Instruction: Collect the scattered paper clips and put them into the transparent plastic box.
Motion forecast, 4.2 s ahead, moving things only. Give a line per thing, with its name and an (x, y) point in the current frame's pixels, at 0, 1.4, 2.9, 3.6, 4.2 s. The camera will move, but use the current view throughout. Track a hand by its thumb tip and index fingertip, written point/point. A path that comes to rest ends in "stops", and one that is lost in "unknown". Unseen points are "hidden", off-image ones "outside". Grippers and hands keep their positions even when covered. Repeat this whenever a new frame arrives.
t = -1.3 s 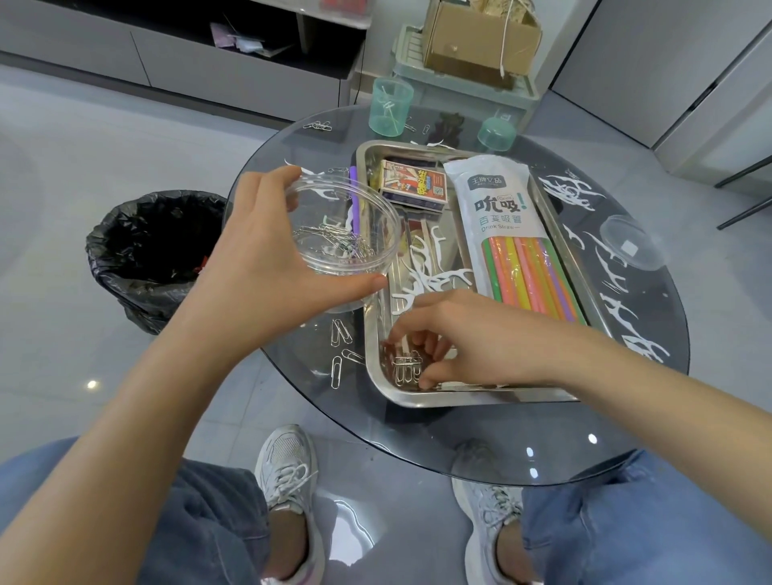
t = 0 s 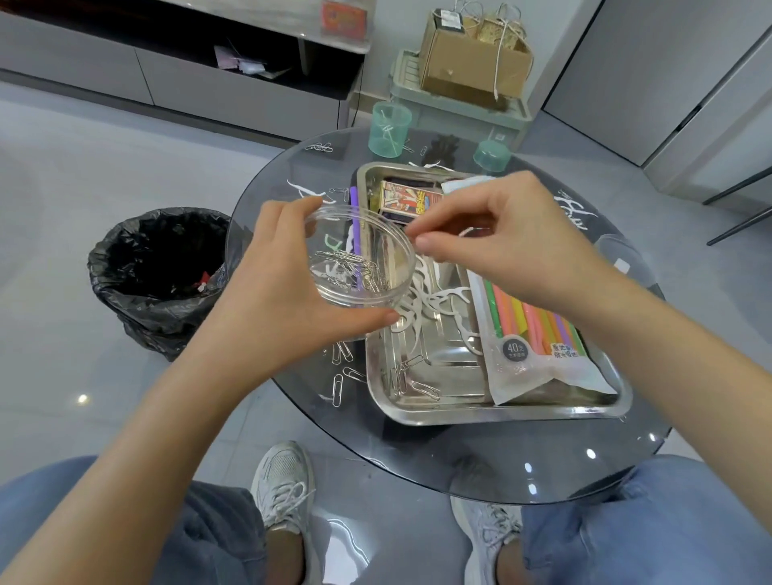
round transparent plastic box: (356, 262) (348, 260) (349, 267) (344, 263) (335, 259)
silver paper clip: (425, 390) (425, 390) (425, 390) (425, 390) (402, 387)
left hand: (405, 327)/(334, 190) (394, 315)/(324, 189) (398, 320)/(330, 195) (394, 315)/(314, 193) (389, 313)/(297, 177)
right hand: (415, 241)/(401, 234) (417, 347)/(412, 350) (443, 360)/(425, 362) (413, 371)/(410, 352) (418, 384)/(416, 386)

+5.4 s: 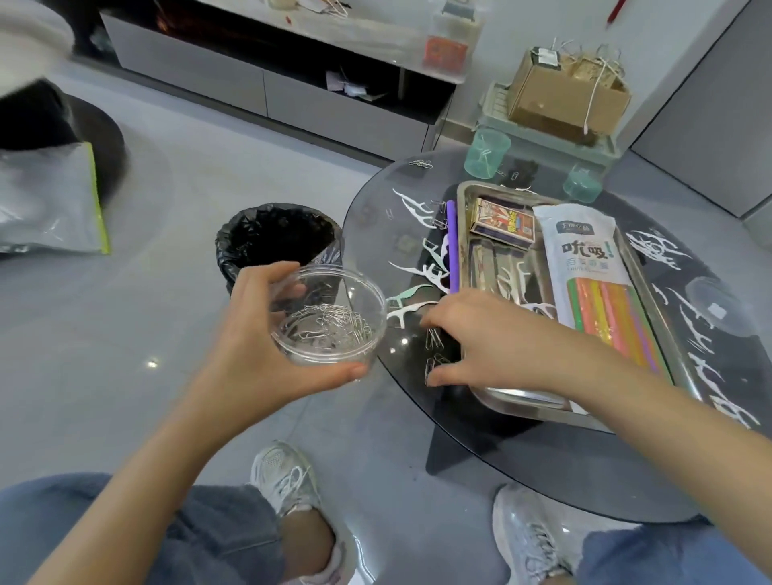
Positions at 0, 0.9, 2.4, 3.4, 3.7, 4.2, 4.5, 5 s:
round transparent plastic box: (328, 317) (373, 389) (378, 397) (305, 345) (314, 259) (314, 194) (308, 212) (318, 253)
left hand: (367, 373)/(309, 262) (405, 439)/(363, 322) (409, 450)/(370, 342) (331, 402)/(301, 292) (347, 285)/(300, 200) (346, 221)/(302, 147) (336, 238)/(302, 163) (342, 279)/(319, 208)
right hand: (421, 373)/(426, 332) (430, 317)/(418, 322) (432, 362)/(422, 369) (448, 275)/(437, 275) (427, 249)/(413, 239) (383, 206)/(376, 197) (391, 204)/(382, 201) (381, 214)/(378, 217)

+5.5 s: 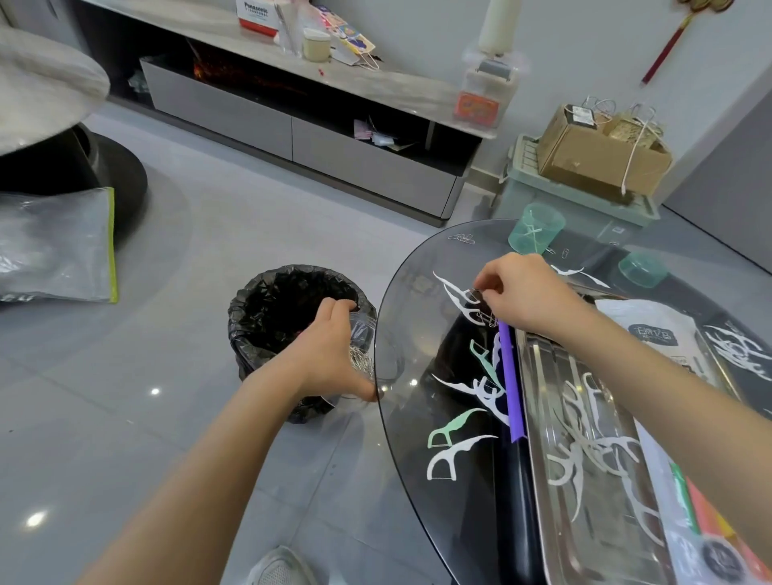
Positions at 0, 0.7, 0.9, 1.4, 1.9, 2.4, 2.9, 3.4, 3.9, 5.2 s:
round transparent plastic box: (359, 356) (348, 373) (351, 375) (355, 386) (358, 389) (362, 398) (353, 404) (354, 394) (353, 402) (333, 375)
left hand: (383, 393)/(357, 299) (376, 408)/(357, 316) (378, 410)/(360, 317) (382, 416)/(367, 321) (383, 422)/(370, 325) (386, 441)/(380, 337) (376, 446)/(372, 343) (377, 430)/(370, 330) (379, 439)/(372, 337) (354, 418)/(344, 315)
right hand: (494, 289)/(474, 289) (482, 294)/(465, 290) (452, 292)/(439, 292) (490, 309)/(484, 314) (481, 327)/(486, 336) (413, 350)/(405, 350) (490, 298)/(467, 293) (479, 303)/(445, 286) (468, 328)/(467, 332) (417, 320)/(403, 323)

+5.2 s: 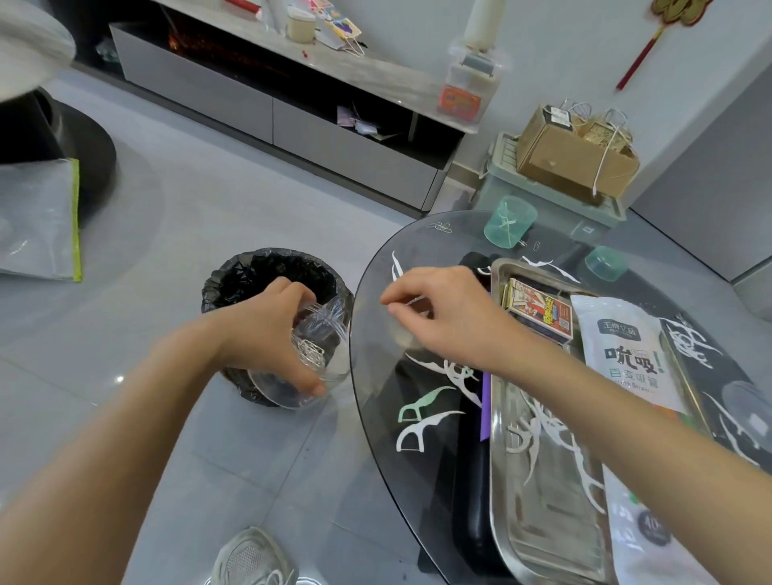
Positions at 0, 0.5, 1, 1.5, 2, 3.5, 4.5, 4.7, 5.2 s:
round transparent plastic box: (308, 352) (338, 246) (376, 219) (404, 231) (367, 203) (691, 379) (754, 461) (762, 465) (771, 491)
small bunch of silver paper clips: (440, 227) (440, 227) (440, 227) (409, 213) hidden hidden hidden hidden hidden
left hand: (328, 393)/(321, 295) (365, 279)/(326, 195) (387, 245)/(383, 177) (403, 254)/(401, 201) (384, 230)/(363, 163) (760, 453)/(655, 289) outside/(725, 360) outside/(737, 368) outside/(741, 382)
right hand: (392, 300)/(378, 302) (467, 246)/(458, 233) (454, 227)/(463, 230) (417, 210)/(411, 215) (516, 207)/(489, 200) outside (760, 480)/outside (767, 465)/(769, 473) outside

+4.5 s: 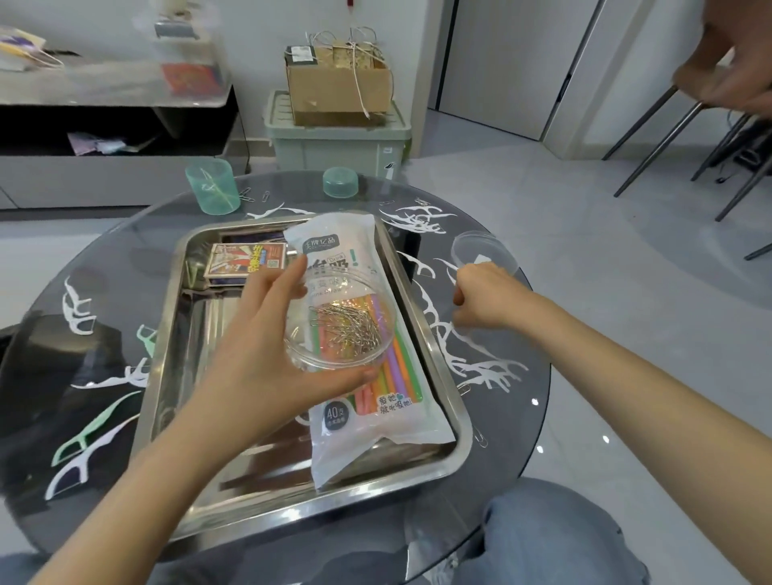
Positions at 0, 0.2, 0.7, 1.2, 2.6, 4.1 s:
round transparent plastic box: (339, 323) (340, 324) (355, 343) (362, 344) (380, 363) (376, 361)
left hand: (377, 390)/(315, 241) (379, 396)/(320, 244) (390, 409)/(331, 255) (393, 414)/(338, 265) (416, 438)/(354, 279) (415, 434)/(350, 275)
right hand: (473, 312)/(479, 306) (457, 301)/(457, 307) (470, 392)/(468, 379) (444, 451)/(455, 378) (452, 354)/(441, 336) (399, 318)/(383, 314)

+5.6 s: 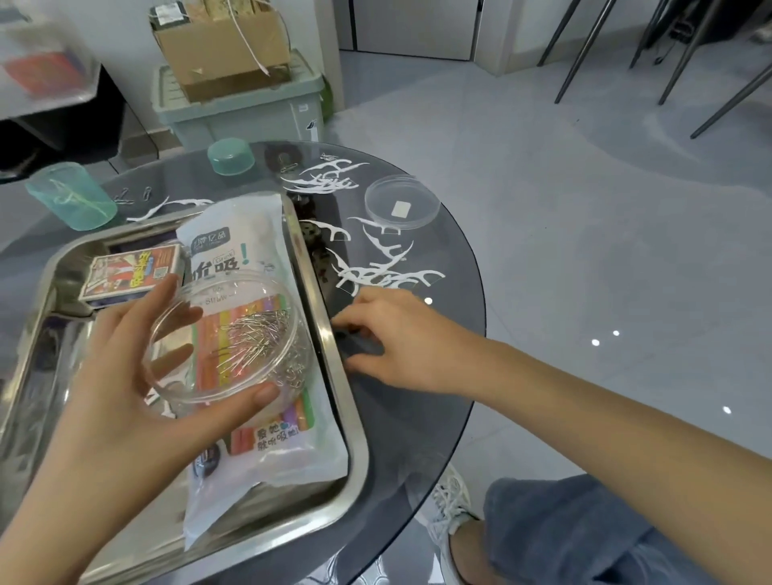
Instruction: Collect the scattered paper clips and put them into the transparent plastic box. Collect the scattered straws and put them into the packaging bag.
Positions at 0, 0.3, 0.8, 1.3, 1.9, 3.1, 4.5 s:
round transparent plastic box: (232, 340) (222, 344) (215, 349) (194, 337) (50, 378) (60, 396) (60, 396)
packaging bag of colorful straws: (251, 350) (251, 350) (251, 350) (251, 350) (251, 350) (233, 353) outside
pink straw: hidden hidden hidden (337, 306) (351, 283) (372, 200) hidden
left hand: (258, 410)/(173, 265) (251, 418)/(166, 264) (243, 407)/(150, 261) (237, 398)/(133, 256) (115, 402)/outside (274, 262)/(175, 210) outside
right hand: (341, 356)/(332, 332) (330, 418)/(321, 346) (313, 355)/(321, 330) (340, 317)/(348, 301) (404, 293)/(391, 274) (466, 222)/(455, 223) unknown

